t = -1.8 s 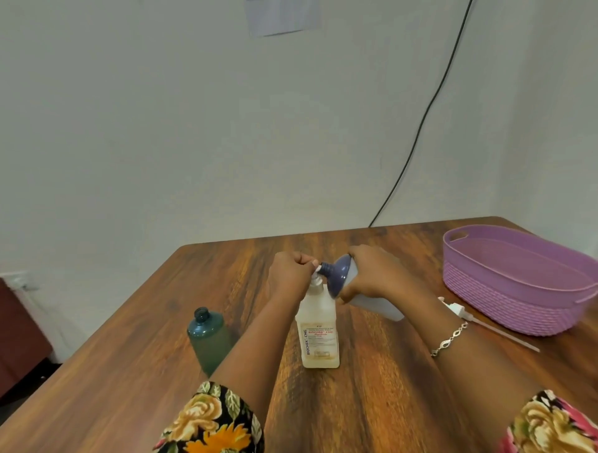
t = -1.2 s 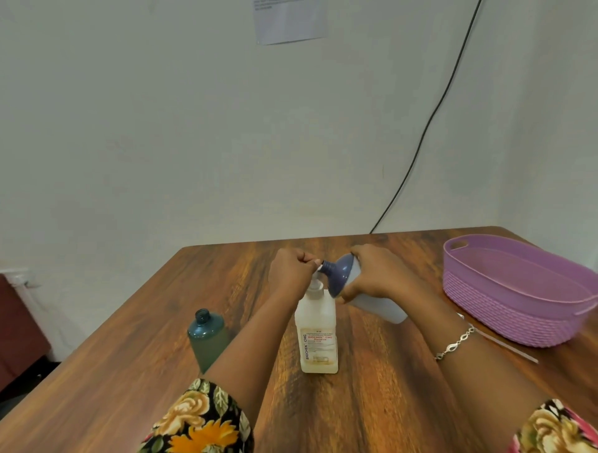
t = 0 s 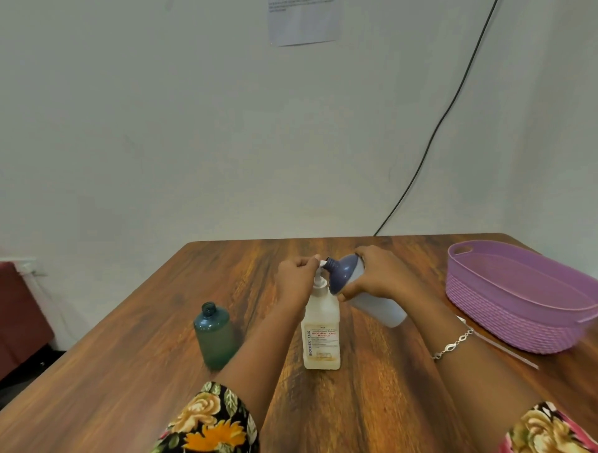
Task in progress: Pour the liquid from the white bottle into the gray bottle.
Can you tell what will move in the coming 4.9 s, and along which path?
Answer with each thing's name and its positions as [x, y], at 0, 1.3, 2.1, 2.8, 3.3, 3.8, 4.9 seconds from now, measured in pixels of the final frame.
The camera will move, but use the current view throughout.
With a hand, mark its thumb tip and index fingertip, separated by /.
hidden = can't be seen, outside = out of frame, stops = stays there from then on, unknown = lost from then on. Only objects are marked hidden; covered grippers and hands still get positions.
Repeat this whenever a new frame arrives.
gray bottle with dark purple top: [365, 291] [364, 296] [365, 298] [365, 295] [364, 293] [363, 294] [364, 316]
left hand: [316, 257]/[320, 265] [310, 266]/[307, 248] [326, 276]/[327, 271] [316, 277]/[325, 268] [317, 282]/[322, 266] [313, 277]/[321, 265] [389, 332]/[347, 278]
right hand: [336, 295]/[347, 261] [334, 297]/[346, 263] [337, 303]/[349, 267] [338, 298]/[351, 263] [335, 296]/[349, 260] [335, 297]/[349, 261] [348, 315]/[354, 278]

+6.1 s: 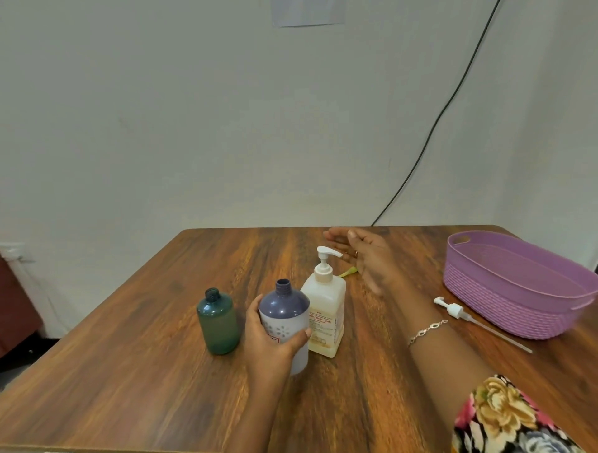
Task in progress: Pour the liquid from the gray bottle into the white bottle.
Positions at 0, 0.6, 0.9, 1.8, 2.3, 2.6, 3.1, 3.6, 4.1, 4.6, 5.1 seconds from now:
gray bottle with dark purple top: [286, 326] [293, 326] [293, 324] [315, 318] [326, 309] [323, 306] [326, 305] [322, 306] [324, 305] stops
white pump bottle: [324, 310] [331, 313] [339, 315] [361, 316] [368, 314] stops
left hand: [313, 333]/[270, 293] [319, 333]/[277, 293] [320, 331]/[276, 290] [337, 332]/[305, 283] [345, 317]/[319, 274] [341, 312]/[316, 273] [341, 310]/[321, 270] [337, 313]/[320, 271] [339, 310]/[324, 270] stops
right hand: [347, 233]/[329, 233] [323, 261]/[318, 246] [318, 259]/[329, 253] [357, 254]/[354, 249] [375, 249]/[358, 247] [373, 250]/[359, 248] [374, 258]/[360, 259] [372, 258]/[359, 261] [373, 258]/[362, 261] [373, 258]/[359, 259] [375, 253]/[359, 253]

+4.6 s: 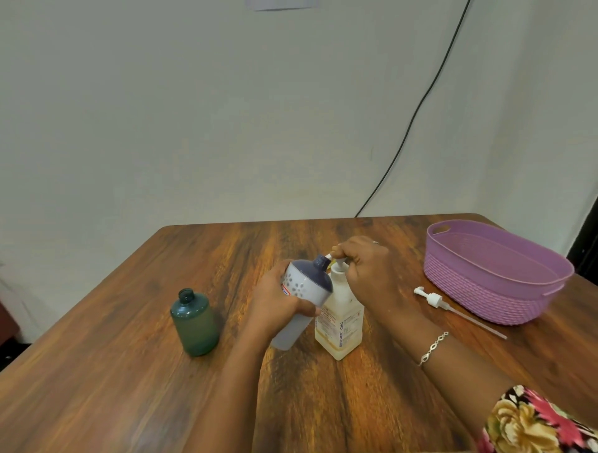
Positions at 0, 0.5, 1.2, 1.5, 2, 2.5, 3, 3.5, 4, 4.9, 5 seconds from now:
right hand: [349, 252]/[335, 254] [350, 247]/[335, 248] [349, 247]/[337, 254] [346, 238]/[336, 244] [348, 238]/[336, 244] [349, 240]/[337, 250] [348, 252]/[333, 253] [350, 254]/[335, 259] [349, 252]/[335, 257] [347, 251]/[336, 255] [349, 243]/[338, 247]

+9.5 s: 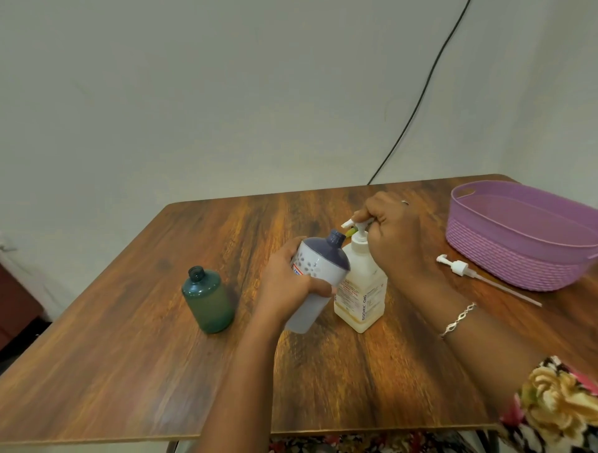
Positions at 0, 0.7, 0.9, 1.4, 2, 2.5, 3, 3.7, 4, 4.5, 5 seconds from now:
right hand: [370, 212]/[359, 221] [369, 216]/[357, 225] [368, 217]/[358, 224] [371, 219]/[357, 227] [371, 216]/[358, 223] [371, 212]/[358, 216] [370, 209]/[356, 217] [370, 224]/[357, 231] [370, 219]/[358, 225] [368, 225]/[355, 230] [364, 227]/[352, 233]

